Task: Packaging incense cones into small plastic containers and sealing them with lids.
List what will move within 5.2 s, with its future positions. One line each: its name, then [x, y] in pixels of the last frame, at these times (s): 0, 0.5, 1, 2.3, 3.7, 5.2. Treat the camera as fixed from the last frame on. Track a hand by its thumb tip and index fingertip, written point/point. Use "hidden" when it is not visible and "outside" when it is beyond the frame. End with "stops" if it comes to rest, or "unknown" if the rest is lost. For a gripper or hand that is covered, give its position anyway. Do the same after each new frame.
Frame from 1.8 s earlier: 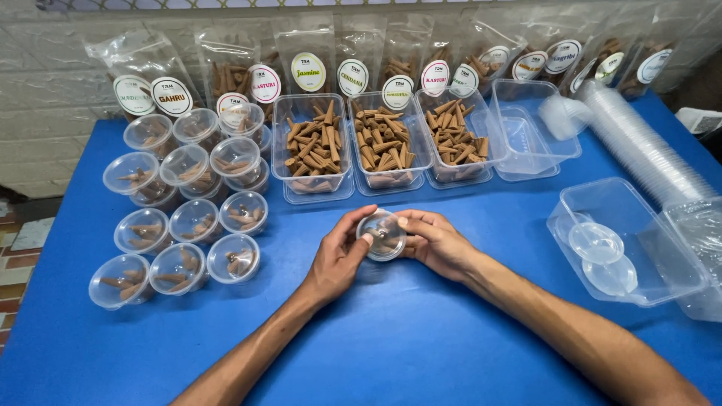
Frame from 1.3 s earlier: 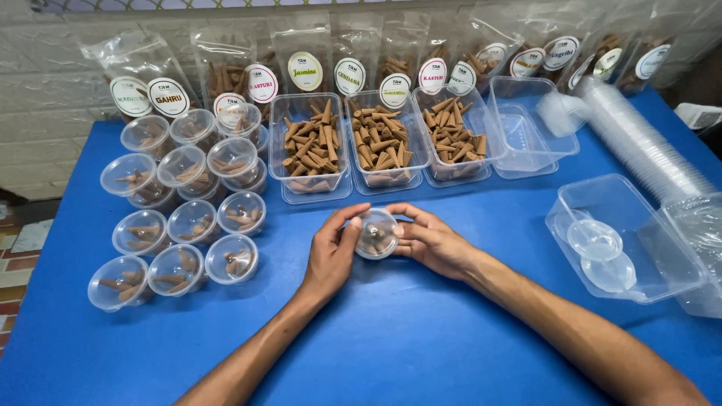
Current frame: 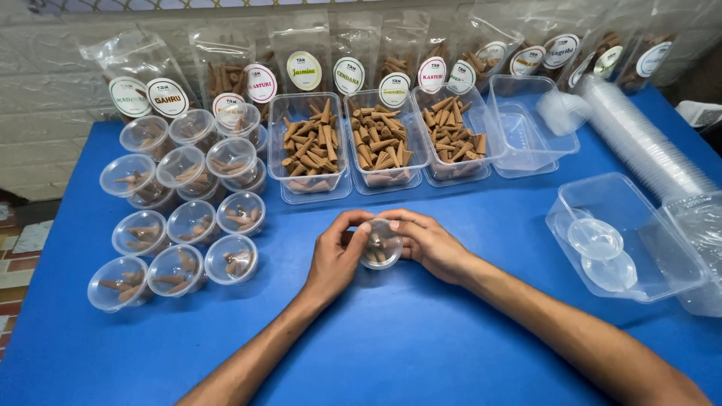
lidded plastic cup of incense cones: [379, 244] [382, 247] [374, 247] [101, 229] [102, 236] [119, 231]
left hand: [366, 226]/[375, 215] [369, 228]/[377, 219] [359, 223]/[365, 217] [126, 251]/[77, 212] [129, 250]/[66, 213] [403, 246]/[406, 222]
right hand: [387, 222]/[376, 218] [397, 220]/[378, 218] [377, 269]/[375, 228] [125, 249]/[109, 212] [135, 247]/[113, 210] [409, 247]/[402, 220]

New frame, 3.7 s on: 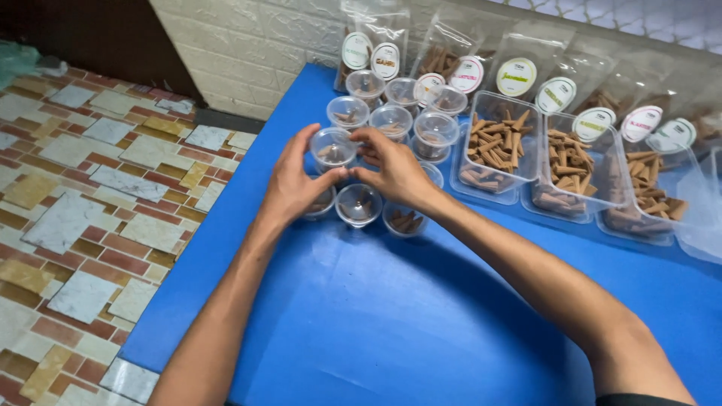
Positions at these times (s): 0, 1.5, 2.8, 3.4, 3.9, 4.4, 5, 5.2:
small clear plastic cup: hidden hidden hidden outside outside [635, 238] [568, 237] [570, 235]
left hand: [347, 172]/[319, 123] [581, 273]/[592, 252] outside outside outside [628, 266]/[651, 200] [567, 262]/[564, 207] [563, 262]/[564, 210]
right hand: [352, 171]/[351, 135] [585, 277]/[587, 248] outside outside outside [651, 250]/[654, 220] [575, 252]/[591, 219] [578, 253]/[593, 222]

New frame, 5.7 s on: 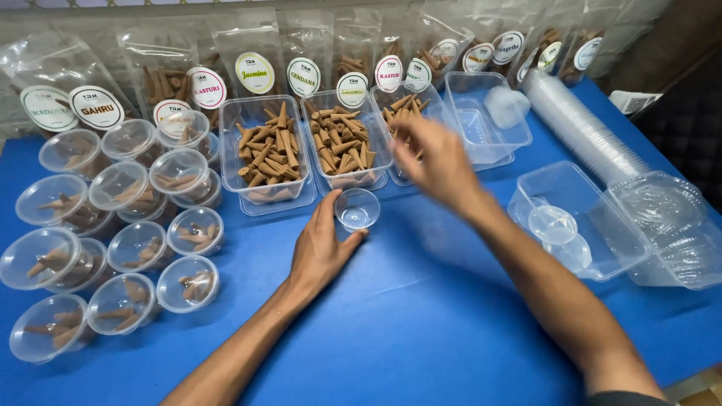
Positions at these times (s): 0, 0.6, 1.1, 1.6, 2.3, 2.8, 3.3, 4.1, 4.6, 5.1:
small clear plastic cup: [358, 210] [354, 210] [354, 211] [353, 209] [344, 214] [344, 214] [343, 215] [355, 210] stops
right hand: [391, 143]/[389, 126] [417, 96]/[418, 94] [416, 96]/[419, 94] [412, 94]/[407, 86] [344, 209]/[346, 206] [343, 211]/[346, 202] [345, 213]/[343, 208] [395, 122]/[393, 117] [402, 124]/[404, 118] [409, 86]/[408, 86]

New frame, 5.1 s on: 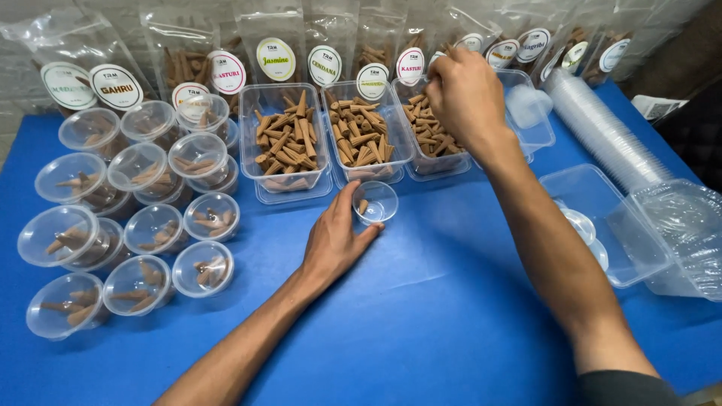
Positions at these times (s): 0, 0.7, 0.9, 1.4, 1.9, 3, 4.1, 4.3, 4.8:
right hand: [437, 80]/[437, 79] [375, 205]/[377, 202] [377, 202]/[377, 202] [383, 200]/[380, 198] [437, 87]/[429, 89] [392, 134]/[384, 140] [387, 202]/[388, 200] [404, 155]/[399, 155] [446, 97]/[443, 100]

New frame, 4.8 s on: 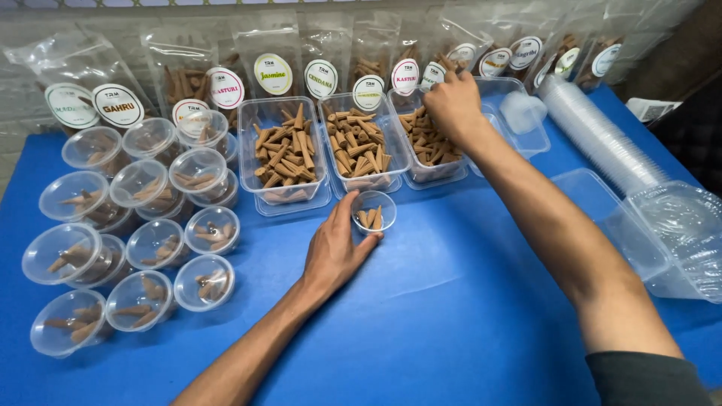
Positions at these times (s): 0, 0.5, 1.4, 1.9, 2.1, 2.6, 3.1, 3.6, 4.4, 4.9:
right hand: [442, 106]/[439, 109] [440, 94]/[441, 94] [378, 212]/[383, 207] [377, 209]/[380, 208] [383, 192]/[385, 195] [430, 114]/[433, 116] [430, 114]/[433, 115] [399, 180]/[393, 173] [377, 219]/[379, 215] [395, 235]/[383, 181]

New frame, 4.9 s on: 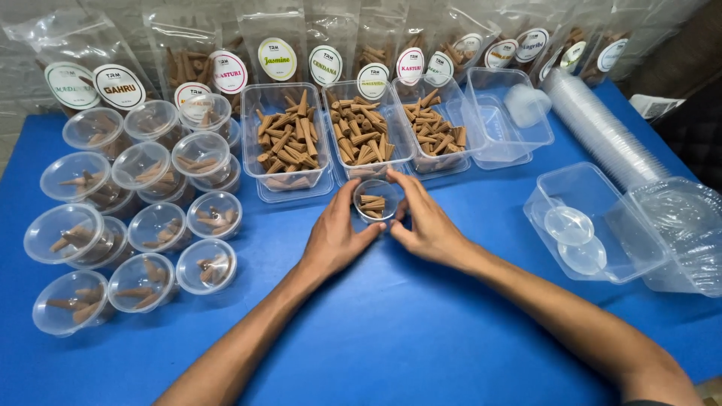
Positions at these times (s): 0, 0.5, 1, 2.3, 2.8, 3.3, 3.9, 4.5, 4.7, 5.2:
small clear plastic cup: [376, 201] [375, 200] [449, 213] [527, 235] [527, 235] [519, 232] [365, 213] stops
round clear plastic lid: [569, 226] [569, 226] [569, 226] [569, 226] [570, 224] [585, 214] [386, 211] [379, 236] [379, 246] [381, 255]
left hand: [382, 229]/[359, 178] [380, 226]/[360, 180] [452, 240]/[438, 191] [517, 260]/[521, 210] [516, 259]/[521, 210] [510, 256]/[511, 208] [369, 242]/[350, 194] [371, 233]/[364, 215] [371, 233]/[374, 229] [378, 240]/[382, 245]
right hand: [397, 224]/[387, 170] [381, 224]/[385, 175] [455, 239]/[466, 190] [600, 234]/[595, 209] [578, 242]/[570, 209] [576, 231]/[578, 184] [382, 238]/[380, 194] [370, 261]/[382, 210] [382, 243]/[384, 206] [382, 230]/[374, 231]

